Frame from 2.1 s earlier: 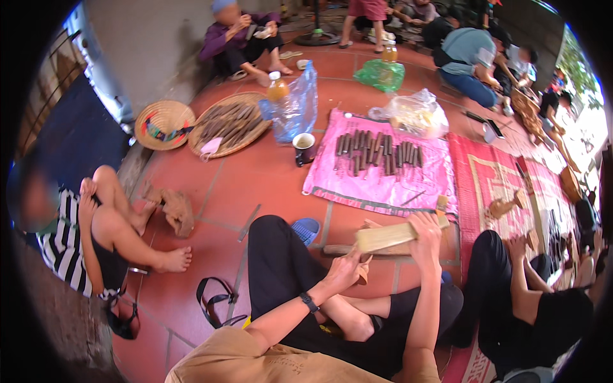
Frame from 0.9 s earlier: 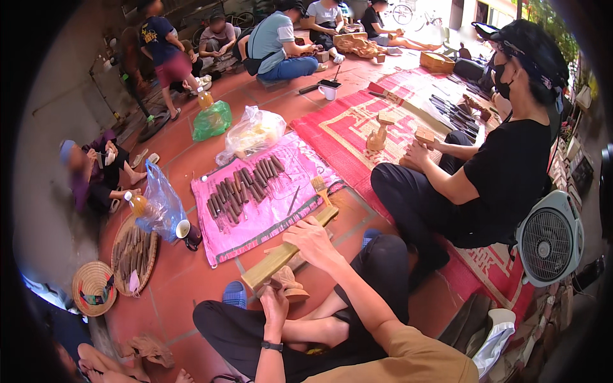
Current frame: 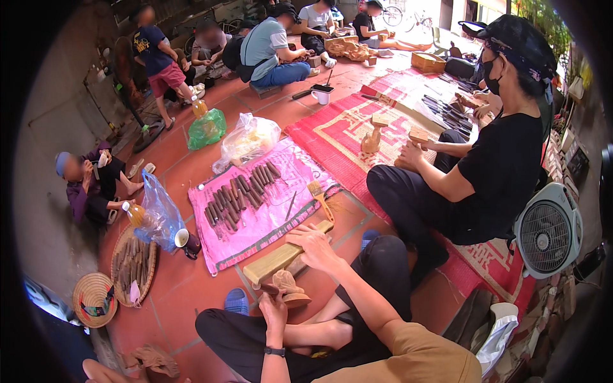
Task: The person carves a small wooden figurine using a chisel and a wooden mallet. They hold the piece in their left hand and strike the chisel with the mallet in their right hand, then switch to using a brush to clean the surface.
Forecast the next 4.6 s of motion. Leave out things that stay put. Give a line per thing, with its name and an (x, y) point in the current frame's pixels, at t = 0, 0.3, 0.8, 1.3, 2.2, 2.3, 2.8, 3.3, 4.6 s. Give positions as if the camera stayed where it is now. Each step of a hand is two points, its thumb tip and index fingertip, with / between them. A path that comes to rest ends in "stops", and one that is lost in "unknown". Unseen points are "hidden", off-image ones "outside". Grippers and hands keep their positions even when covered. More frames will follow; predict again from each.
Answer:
right hand: (295, 251)/(289, 243) (301, 251)/(291, 243) (296, 255)/(288, 242) (296, 251)/(290, 247) (310, 244)/(300, 238) (311, 244)/(300, 238) (305, 252)/(294, 248) (300, 256)/(291, 249) (304, 252)/(293, 249)

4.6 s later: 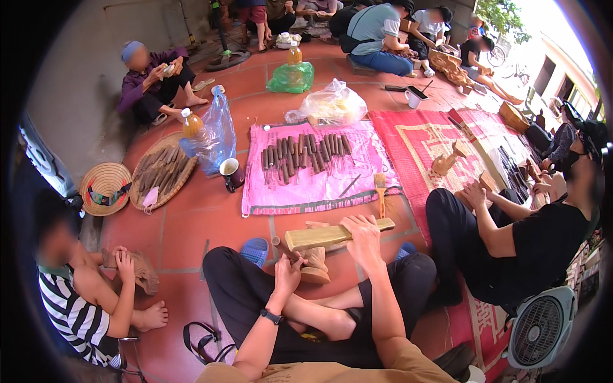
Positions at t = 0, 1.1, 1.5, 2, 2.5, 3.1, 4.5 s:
right hand: (351, 235)/(344, 227) (348, 235)/(344, 225) (346, 236)/(343, 226) (337, 238)/(337, 227) (338, 237)/(340, 220) stops

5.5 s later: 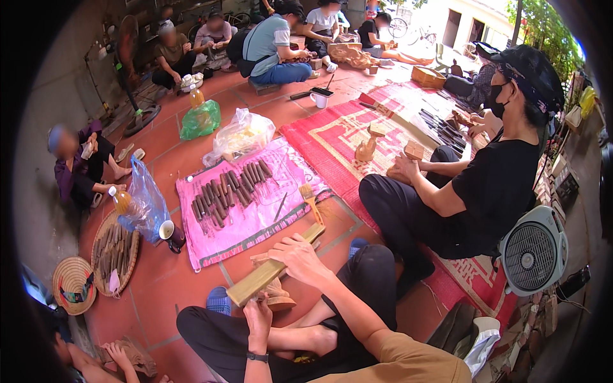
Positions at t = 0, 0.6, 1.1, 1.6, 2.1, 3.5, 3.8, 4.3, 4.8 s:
flat wooden mallet: (274, 266) (276, 262) (276, 265) (275, 261) (280, 260) (282, 251) (286, 252) (283, 262) (287, 254)
wooden-handled chisel: (259, 298) (244, 297) (259, 297) (254, 296) (260, 297) (259, 295) (265, 294) (262, 295) (259, 287)
right hand: (283, 263)/(274, 255) (284, 258)/(276, 253) (285, 261)/(277, 254) (289, 258)/(279, 248) (288, 256)/(281, 251) (303, 250)/(293, 239) (292, 257)/(288, 246) (296, 253)/(285, 247) (302, 248)/(292, 241)

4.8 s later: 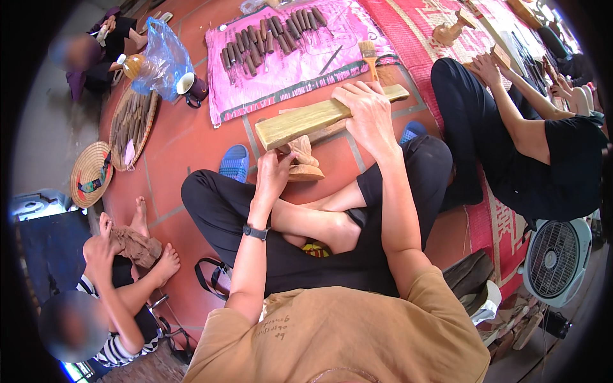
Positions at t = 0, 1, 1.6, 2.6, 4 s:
flat wooden mallet: (328, 114) (329, 92) (328, 100) (327, 103) (400, 84)
wooden-handled chisel: (284, 150) (295, 130) (269, 135) (260, 142) (233, 149)
left hand: (292, 152)/(287, 148) (299, 149)/(296, 137) (284, 148)/(281, 143) (278, 152)/(276, 147) (258, 144)/(258, 140)
right hand: (349, 111)/(339, 99) (351, 108)/(342, 94) (352, 105)/(342, 93) (351, 108)/(340, 96) (404, 88)/(413, 82)

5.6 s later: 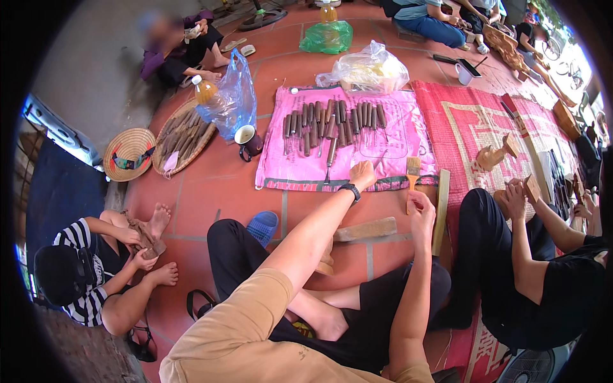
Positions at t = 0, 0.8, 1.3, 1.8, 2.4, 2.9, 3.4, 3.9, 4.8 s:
small carved wooden figurine: (325, 258) (325, 258) (325, 258) (318, 242) stops
thin metal carving blade: hidden (341, 222) (360, 218) (340, 221) (344, 221) (335, 226) (329, 225) (337, 218) (377, 178)
left hand: (370, 172)/(368, 170) (321, 233)/(318, 232) (309, 217)/(311, 213) (323, 244)/(313, 218) (314, 275)/(311, 230) (321, 272)/(315, 227) stops
right hand: (410, 201)/(411, 193) (338, 227)/(339, 226) (359, 218)/(360, 217) (334, 231)/(334, 226) (338, 225)/(342, 227) (329, 237)/(331, 234) (327, 237)/(329, 237) (328, 231)/(331, 230) (375, 182)/(385, 173)

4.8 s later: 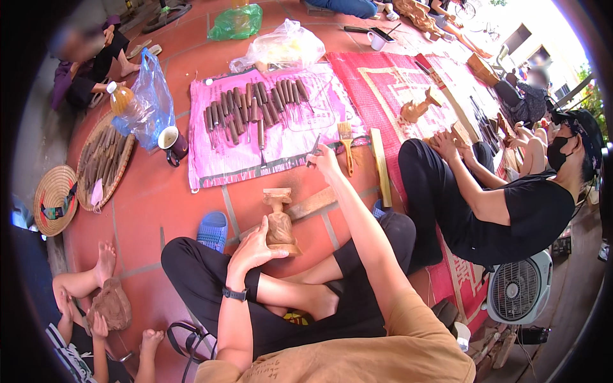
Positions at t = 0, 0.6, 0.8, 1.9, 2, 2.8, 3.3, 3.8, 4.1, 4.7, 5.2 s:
orange-handled brush: (347, 144) (353, 138) (342, 130) (293, 220) (298, 218) (321, 228) (321, 223) (311, 215) (286, 221) (253, 199) (291, 194)
left hand: (287, 255)/(261, 214) (291, 253)/(264, 212) (273, 257)/(247, 220) (288, 252)/(239, 221) (288, 252)/(242, 220) (285, 250)/(250, 221) (285, 251)/(249, 222) (286, 251)/(250, 220) (286, 251)/(244, 220) (288, 250)/(238, 219) (290, 251)/(247, 217)
right hand: (308, 156)/(314, 145) (352, 151)/(367, 141) (341, 142)/(347, 128) (288, 220)/(294, 214) (290, 219)/(295, 212) (320, 225)/(319, 223) (321, 220)/(320, 219) (315, 208)/(315, 206) (289, 207)/(291, 206) (253, 199)/(262, 194) (292, 190)/(294, 187)

